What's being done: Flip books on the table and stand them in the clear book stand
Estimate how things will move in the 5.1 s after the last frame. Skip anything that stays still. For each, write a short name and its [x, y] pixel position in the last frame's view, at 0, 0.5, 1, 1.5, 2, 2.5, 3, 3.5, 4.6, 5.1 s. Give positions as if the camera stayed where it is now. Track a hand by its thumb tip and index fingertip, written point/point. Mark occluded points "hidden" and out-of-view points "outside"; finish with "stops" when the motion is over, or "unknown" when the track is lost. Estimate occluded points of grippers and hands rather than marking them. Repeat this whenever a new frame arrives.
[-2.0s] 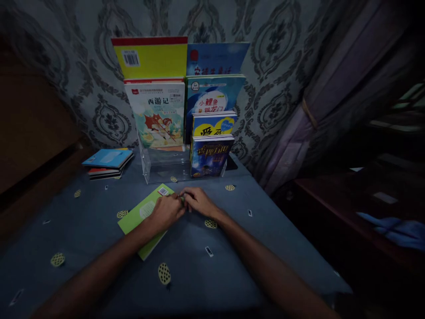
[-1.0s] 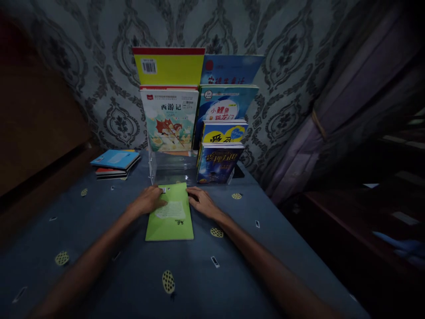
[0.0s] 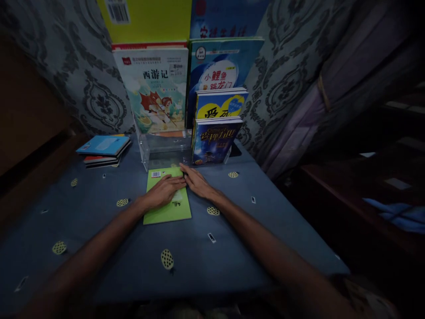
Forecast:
green paperback with boy playing guitar on cover: [167, 194] [168, 193] [167, 192] [166, 192] [166, 193] [166, 192] [166, 194] [166, 200] [173, 221] [179, 219]
left hand: [174, 189]/[188, 186] [182, 211]/[195, 204] [186, 220]/[191, 207] [185, 217]/[184, 211] [184, 212]/[185, 209] [184, 215]/[184, 210] [154, 201]/[159, 186] [155, 240]/[160, 204] [157, 265]/[165, 234] [159, 244]/[182, 233]
right hand: [185, 176]/[178, 164] [183, 177]/[177, 168] [184, 185]/[177, 176] [194, 205]/[180, 198] [192, 212]/[183, 204] [192, 214]/[186, 212] [188, 217]/[181, 211] [186, 228]/[179, 220] [198, 286]/[185, 242] [205, 257]/[192, 234]

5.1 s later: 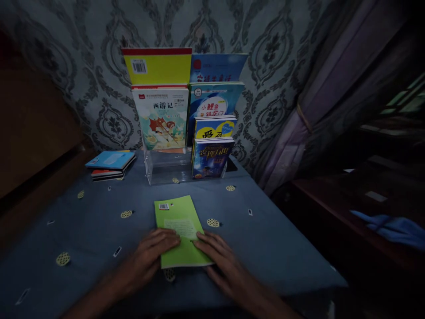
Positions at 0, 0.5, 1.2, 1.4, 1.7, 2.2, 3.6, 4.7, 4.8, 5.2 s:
green paperback with boy playing guitar on cover: [181, 229] [182, 209] [176, 213] stops
left hand: [162, 252]/[184, 240] [156, 189]/[156, 193] [158, 195]/[158, 191] [160, 195]/[159, 193] [164, 194]/[167, 195] [183, 192]/[189, 191] [187, 206]/[195, 201] [191, 232]/[203, 227] [190, 230]/[201, 227] [169, 202]/[174, 196]
right hand: [206, 268]/[193, 243] [198, 220]/[197, 224] [193, 206]/[191, 203] [190, 203]/[188, 198] [190, 199]/[187, 198] [191, 200]/[187, 198] [191, 191]/[185, 186] [189, 208]/[187, 193] [190, 210]/[188, 195] [192, 225]/[190, 205]

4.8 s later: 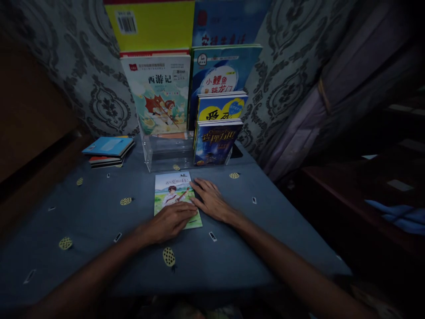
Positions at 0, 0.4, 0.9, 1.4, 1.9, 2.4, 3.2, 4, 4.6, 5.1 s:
green paperback with boy playing guitar on cover: [176, 200] [176, 201] [175, 200] [175, 199] [176, 201] [175, 199] [177, 197] [166, 181] [159, 141] [159, 117]
left hand: [190, 218]/[202, 215] [169, 190]/[174, 183] [159, 208]/[162, 192] [176, 250]/[182, 221] [195, 249]/[202, 224] [164, 195]/[161, 183] [164, 183]/[163, 179] [137, 167]/[151, 171] [135, 133]/[137, 139] [135, 115]/[136, 118]
right hand: [191, 198]/[189, 183] [192, 213]/[191, 193] [192, 224]/[190, 197] [194, 221]/[189, 196] [198, 211]/[189, 197] [185, 186]/[183, 176] [188, 180]/[190, 169] [183, 178]/[175, 170] [179, 139]/[176, 138] [179, 119]/[176, 114]

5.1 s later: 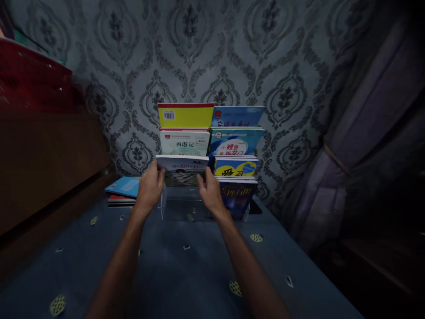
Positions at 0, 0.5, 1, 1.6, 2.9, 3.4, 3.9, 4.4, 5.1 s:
green paperback with boy playing guitar on cover: [182, 172] [180, 178] [181, 176] [181, 176] [181, 177] [181, 178] [181, 180] [181, 183] [181, 184]
left hand: [164, 169]/[163, 171] [161, 172]/[163, 170] [163, 175]/[166, 176] [162, 173]/[164, 176] [163, 174]/[166, 172] [164, 173]/[167, 174] [163, 169]/[164, 173] [146, 191]/[140, 183] [137, 198]/[134, 195]
right hand: [198, 175]/[196, 170] [195, 179]/[194, 170] [195, 183]/[194, 169] [196, 183]/[194, 169] [195, 183]/[194, 169] [201, 180]/[197, 169] [201, 178]/[199, 166] [202, 173]/[198, 159] [204, 171]/[197, 162]

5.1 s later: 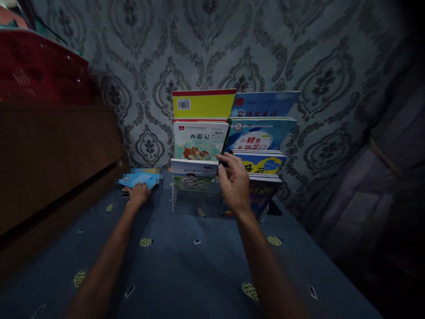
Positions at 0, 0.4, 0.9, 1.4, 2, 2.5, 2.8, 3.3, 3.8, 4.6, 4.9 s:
light blue paperback: [139, 182] [138, 187] [137, 216] [139, 225] [155, 255] [181, 272] [192, 271] [193, 272] [194, 274] [199, 254] [200, 248]
left hand: [149, 190]/[145, 187] [139, 201]/[142, 194] [128, 238]/[138, 231] [136, 208]/[133, 201] [148, 229]/[152, 215] [163, 234]/[169, 219] [175, 232]/[182, 219] [190, 240]/[190, 225] [204, 249]/[202, 229] [219, 311]/[227, 264] [220, 295]/[226, 255]
right hand: [221, 166]/[213, 156] [226, 164]/[217, 155] [224, 164]/[213, 156] [219, 166]/[205, 159] [143, 254]/[137, 253] [165, 266]/[163, 240] [179, 248]/[177, 229] [200, 245]/[198, 226] [205, 244]/[199, 227] [212, 238]/[206, 224] [215, 235]/[208, 224]

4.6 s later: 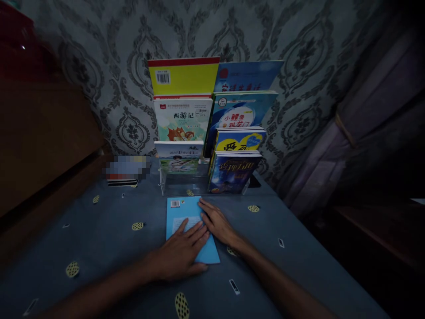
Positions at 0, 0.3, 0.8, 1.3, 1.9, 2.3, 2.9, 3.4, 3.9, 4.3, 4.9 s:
left hand: [209, 270]/[215, 233] [209, 259]/[214, 226] [179, 206]/[182, 198] [182, 206]/[190, 201] [195, 203]/[206, 199] [196, 209]/[209, 206] [201, 227]/[215, 227] [207, 254]/[225, 258] [169, 207]/[176, 199] [165, 219]/[176, 212] [162, 261]/[180, 251]
right hand: [201, 214]/[195, 202] [204, 211]/[197, 202] [203, 212]/[197, 202] [203, 212]/[196, 202] [210, 208]/[201, 200] [211, 207]/[203, 195] [209, 207]/[200, 200] [207, 210]/[200, 201] [205, 211]/[197, 202] [204, 211]/[197, 203] [206, 221]/[200, 209]

